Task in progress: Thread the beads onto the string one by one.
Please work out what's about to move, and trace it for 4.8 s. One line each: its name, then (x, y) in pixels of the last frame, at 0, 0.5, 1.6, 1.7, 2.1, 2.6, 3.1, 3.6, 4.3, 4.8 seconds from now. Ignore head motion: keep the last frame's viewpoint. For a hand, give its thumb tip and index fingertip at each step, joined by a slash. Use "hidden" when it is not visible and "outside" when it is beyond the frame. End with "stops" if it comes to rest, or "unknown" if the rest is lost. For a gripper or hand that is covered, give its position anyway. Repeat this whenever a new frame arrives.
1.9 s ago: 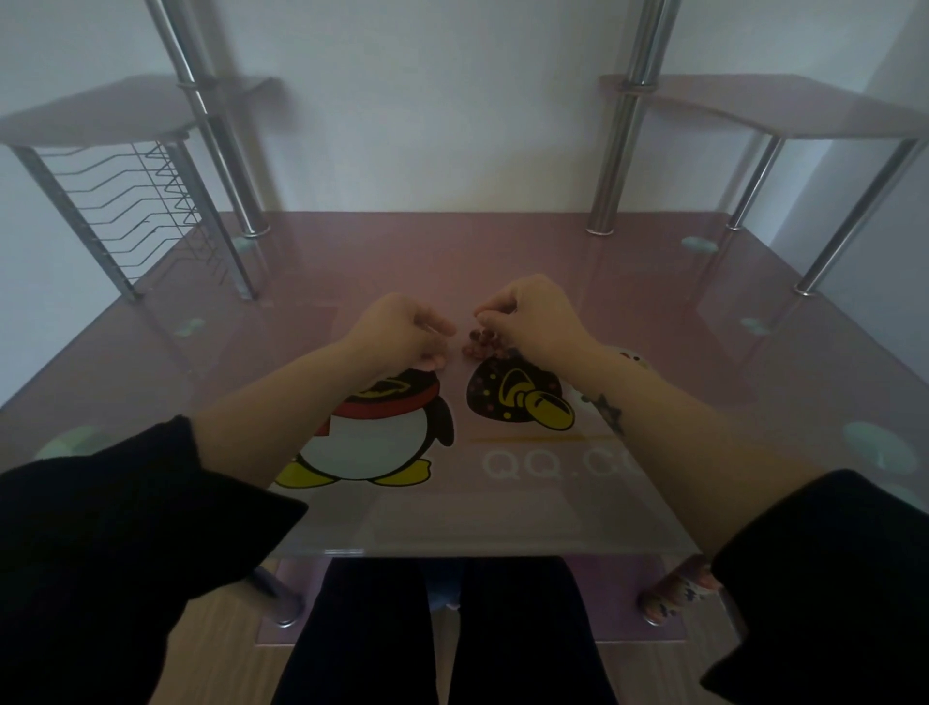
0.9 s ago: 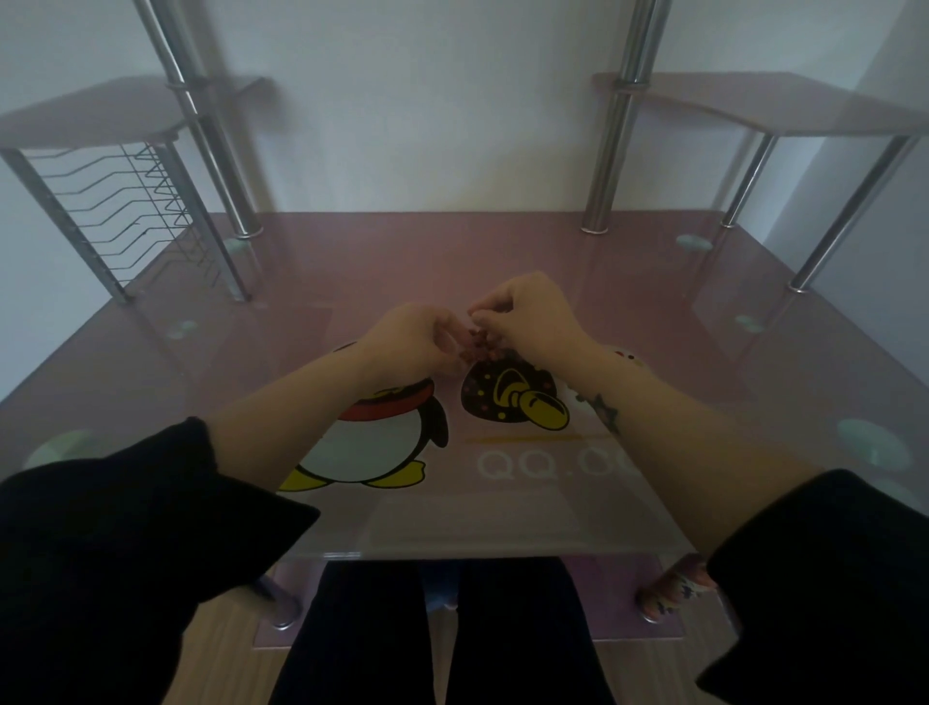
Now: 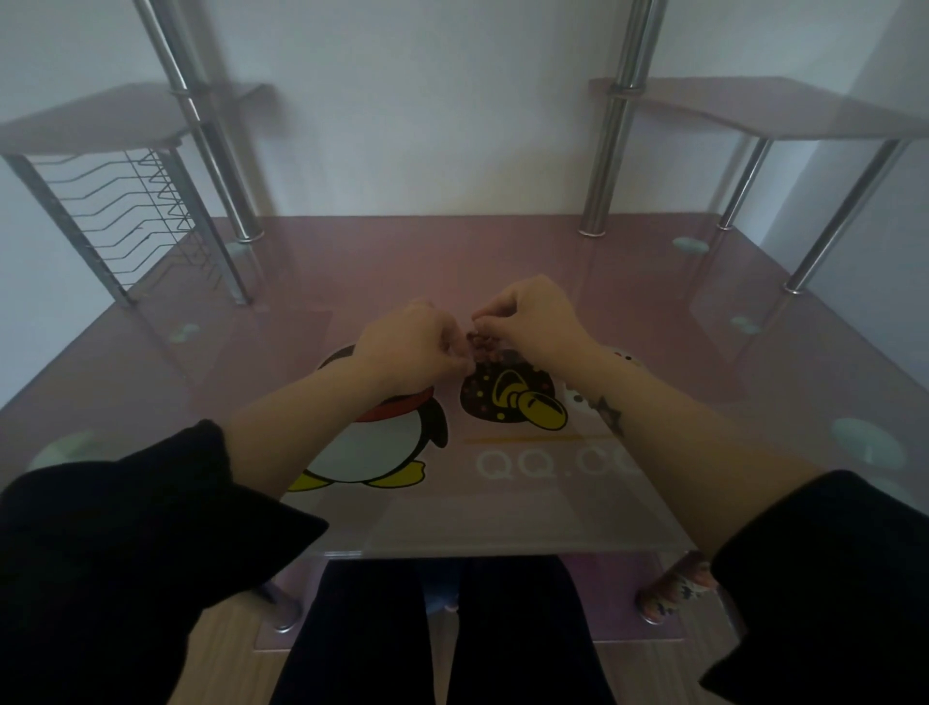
string of red beads: (483, 346) (482, 338) (463, 315) (464, 315) (472, 315) (483, 317) (461, 312) stops
small red bead: hidden hidden hidden hidden hidden hidden (462, 276) (443, 280) (445, 284) (452, 286)
left hand: (476, 355)/(467, 354) (465, 305)/(457, 310) (440, 292)/(432, 301) (447, 293)/(436, 302) (490, 282)/(492, 278) (517, 295)/(518, 295) (458, 275)/(462, 278) (438, 277)/(446, 280) (440, 281)/(447, 283) (447, 285)/(453, 284)
right hand: (476, 318)/(473, 316) (484, 284)/(478, 284) (491, 269)/(490, 272) (488, 272)/(487, 276) (518, 296)/(513, 305) (524, 285)/(526, 310) (471, 274)/(471, 286) (460, 276)/(462, 286) (461, 280)/(461, 292) (456, 280)/(454, 285)

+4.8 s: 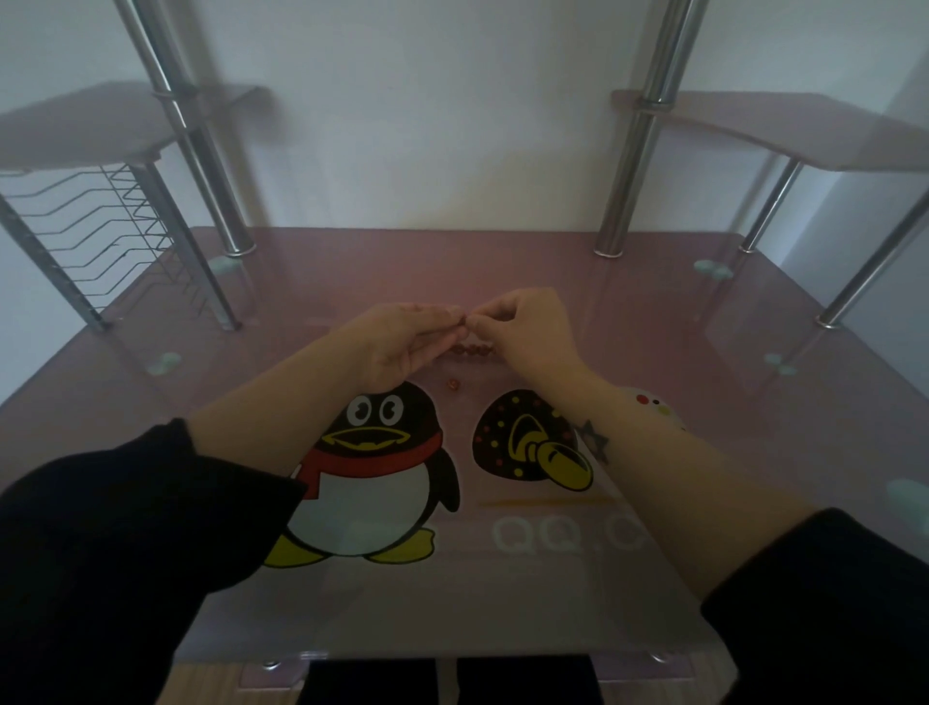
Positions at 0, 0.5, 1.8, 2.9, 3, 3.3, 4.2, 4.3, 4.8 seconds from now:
string of red beads: (472, 349) (474, 352) (493, 354) (463, 353) stops
left hand: (458, 317)/(464, 316) (461, 311)/(466, 322) (548, 317)/(546, 304) (439, 311)/(446, 316) (435, 310)/(442, 314) (432, 312)/(442, 318) (440, 317)/(450, 326) stops
right hand: (468, 313)/(466, 318) (467, 319)/(464, 314) (555, 328)/(548, 346) (461, 313)/(463, 320) (460, 312)/(461, 319) (463, 317)/(461, 321) (467, 317)/(467, 326) (467, 315)/(468, 325) (462, 322)/(465, 332)

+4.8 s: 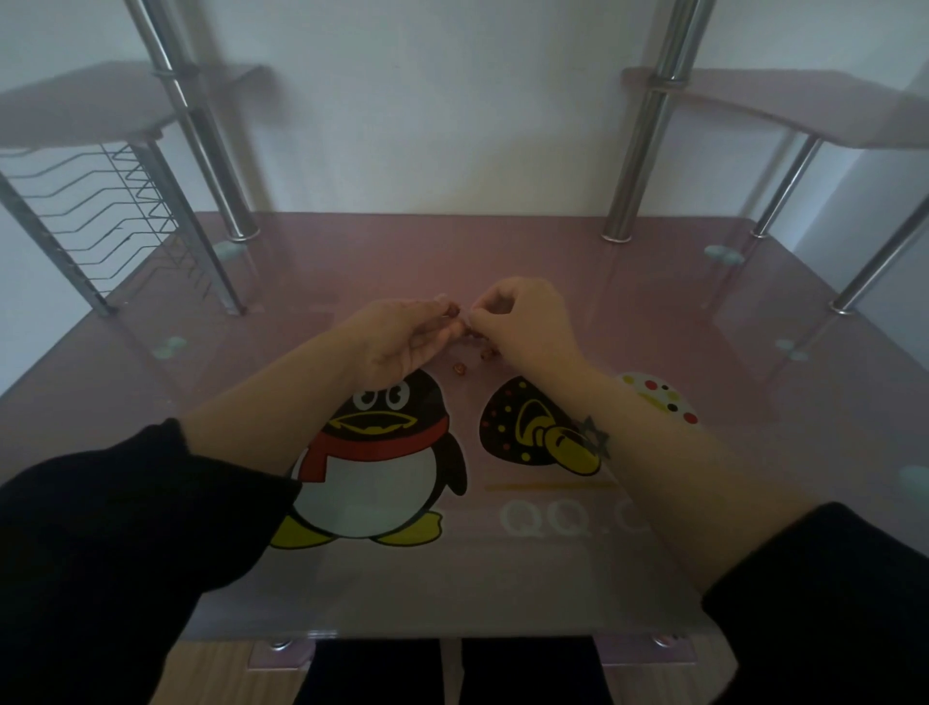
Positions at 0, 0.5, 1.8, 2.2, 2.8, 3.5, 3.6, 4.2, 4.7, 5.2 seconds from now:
string of red beads: (473, 337) (470, 333) (469, 333) (461, 332) (462, 333) (458, 333) stops
left hand: (448, 301)/(460, 311) (446, 298)/(456, 308) (450, 319)/(455, 301) (453, 317)/(444, 300) (454, 310)/(449, 292) (453, 315)/(447, 300) stops

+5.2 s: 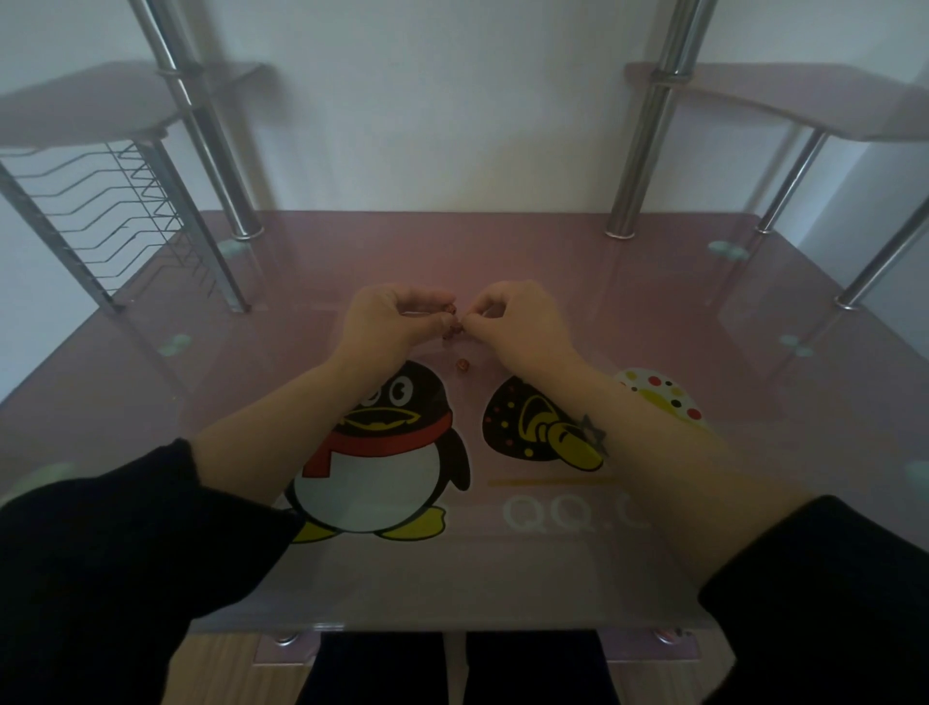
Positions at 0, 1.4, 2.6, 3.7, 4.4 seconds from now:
string of red beads: (456, 330) (458, 331) (462, 334) (464, 329) (476, 330)
left hand: (454, 317)/(454, 296) (455, 313)/(458, 298) (454, 323)/(458, 316) (456, 285)/(460, 281) (437, 333)/(427, 322)
right hand: (461, 311)/(465, 321) (461, 312)/(455, 320) (458, 321)/(459, 309) (480, 316)/(470, 292) (495, 298)/(493, 301)

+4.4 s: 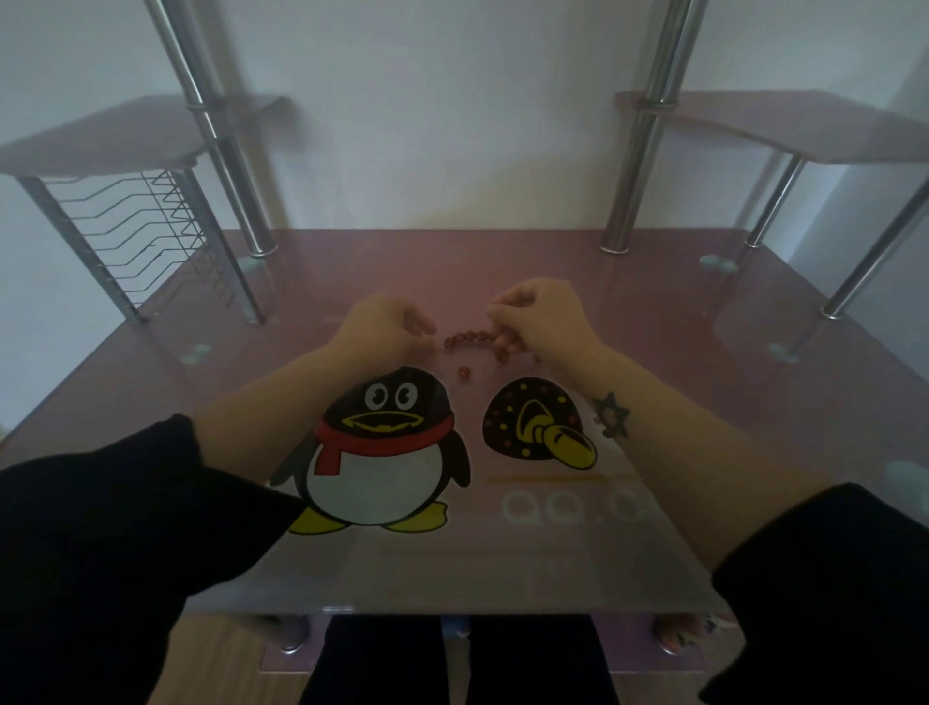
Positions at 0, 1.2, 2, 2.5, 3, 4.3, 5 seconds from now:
small red bead: (464, 374) (460, 331) stops
left hand: (440, 342)/(431, 332) (455, 341)/(453, 332) (447, 319)/(460, 328) (451, 322)/(460, 330) stops
right hand: (494, 309)/(492, 312) (467, 319)/(473, 323) (473, 311)/(473, 315) (473, 315)/(474, 321) stops

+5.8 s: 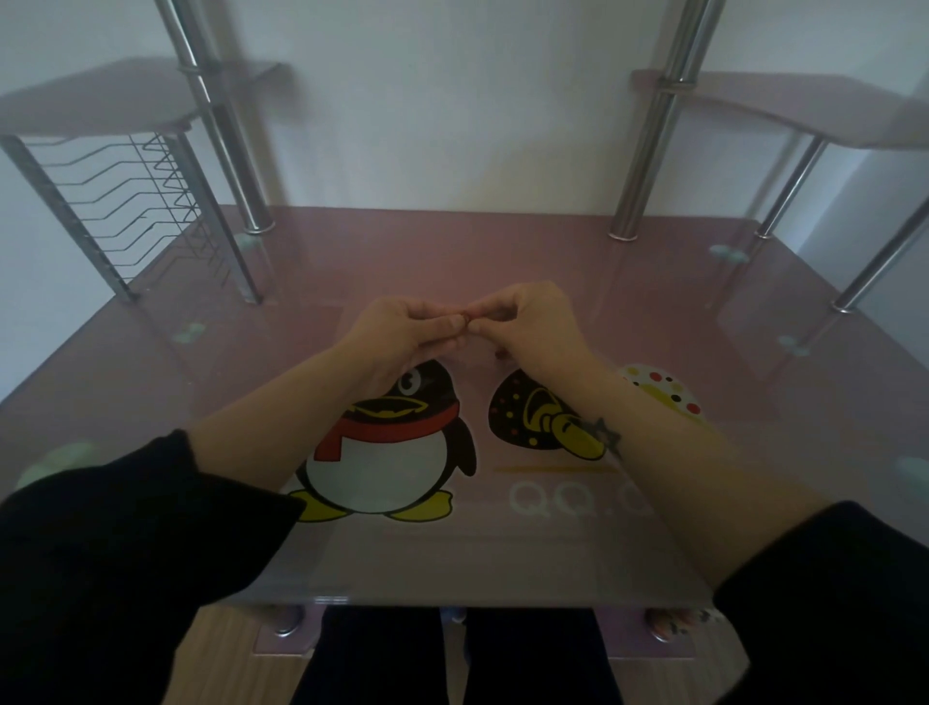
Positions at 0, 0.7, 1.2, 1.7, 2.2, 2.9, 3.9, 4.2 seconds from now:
string of red beads: (478, 329) (474, 320) (490, 324) (533, 315) (518, 321) (497, 331) (492, 340) (493, 341)
small red bead: hidden hidden hidden (548, 343) (541, 334) (470, 298) (467, 310) (468, 308)
left hand: (462, 322)/(465, 319) (471, 300)/(469, 303) (484, 302)/(483, 299) (531, 336)/(539, 332) (543, 330)/(543, 340) (464, 302)/(470, 300) (461, 315)/(467, 310) (462, 315)/(468, 310)
right hand: (465, 317)/(459, 310) (474, 327)/(473, 310) (498, 313)/(500, 314) (520, 290)/(521, 288) (527, 285)/(526, 287) (483, 297)/(488, 301) (486, 304)/(488, 309) (482, 305)/(487, 310)

